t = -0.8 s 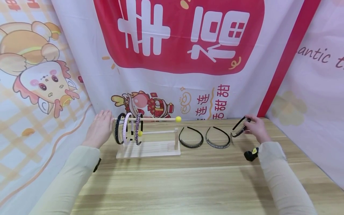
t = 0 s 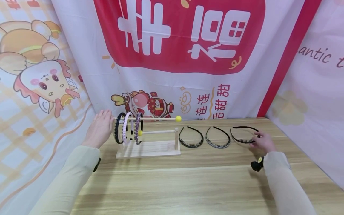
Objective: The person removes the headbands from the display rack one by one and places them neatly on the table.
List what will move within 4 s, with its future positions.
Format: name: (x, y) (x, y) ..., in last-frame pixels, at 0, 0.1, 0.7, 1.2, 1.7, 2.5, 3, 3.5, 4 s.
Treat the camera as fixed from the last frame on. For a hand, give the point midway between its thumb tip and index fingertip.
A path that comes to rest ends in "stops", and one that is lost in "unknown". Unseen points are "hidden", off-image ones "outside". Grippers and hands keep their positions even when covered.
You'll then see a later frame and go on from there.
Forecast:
right hand: (250, 136) (249, 138) (248, 141) (247, 142) (247, 140) (236, 122) (221, 110) (208, 104) (190, 100)

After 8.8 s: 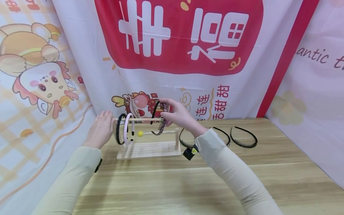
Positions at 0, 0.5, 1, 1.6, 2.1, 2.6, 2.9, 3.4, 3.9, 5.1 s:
multicolored patterned headband: (160, 118) (172, 116) (180, 116) (189, 118) (198, 126) (204, 140) (205, 146) (207, 150) (205, 160) (201, 172)
right hand: (157, 107) (168, 104) (177, 105) (188, 107) (197, 115) (201, 129) (202, 134) (207, 142) (211, 157) (202, 179)

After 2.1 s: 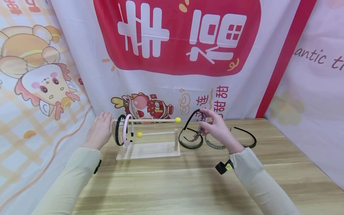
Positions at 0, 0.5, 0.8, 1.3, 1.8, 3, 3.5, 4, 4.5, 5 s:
multicolored patterned headband: (196, 127) (204, 141) (204, 147) (206, 152) (204, 161) (199, 173) (200, 174) (192, 177) stops
right hand: (196, 116) (200, 130) (201, 135) (206, 142) (210, 157) (201, 180) (201, 178) (196, 162) (186, 139) (167, 123)

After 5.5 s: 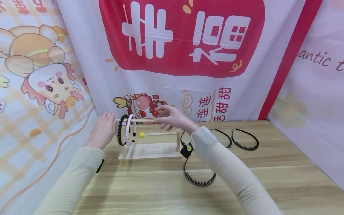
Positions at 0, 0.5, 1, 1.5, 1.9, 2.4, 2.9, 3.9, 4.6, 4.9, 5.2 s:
pale pink headband: (128, 130) (128, 130) (128, 130) (129, 129) (132, 128) (139, 126) (147, 122) (168, 116) (182, 116) (189, 118) (196, 120)
right hand: (152, 116) (136, 115) (125, 119) (121, 123) (126, 121) (133, 117) (142, 111) (165, 106) (180, 107) (186, 108) (193, 110)

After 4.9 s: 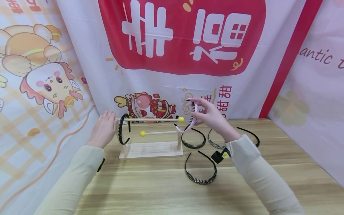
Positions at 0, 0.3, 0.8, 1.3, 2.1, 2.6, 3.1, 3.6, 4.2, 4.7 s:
pale pink headband: (190, 117) (197, 119) (208, 122) (220, 127) (233, 139) (237, 151) (238, 162) (237, 170) (236, 172) (235, 172)
right hand: (187, 107) (194, 109) (206, 112) (218, 117) (233, 130) (237, 141) (241, 155) (243, 174) (242, 179) (235, 167)

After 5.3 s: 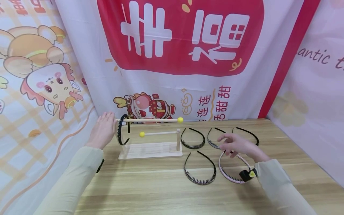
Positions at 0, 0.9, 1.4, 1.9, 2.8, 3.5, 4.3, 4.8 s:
thick black toothed headband: (121, 130) (121, 130) (121, 130) (121, 130) (121, 130) (123, 129) (132, 125) (138, 121)
right hand: (216, 144) (183, 120) (158, 116) (139, 114) (120, 119) (119, 122) (126, 116) (133, 110)

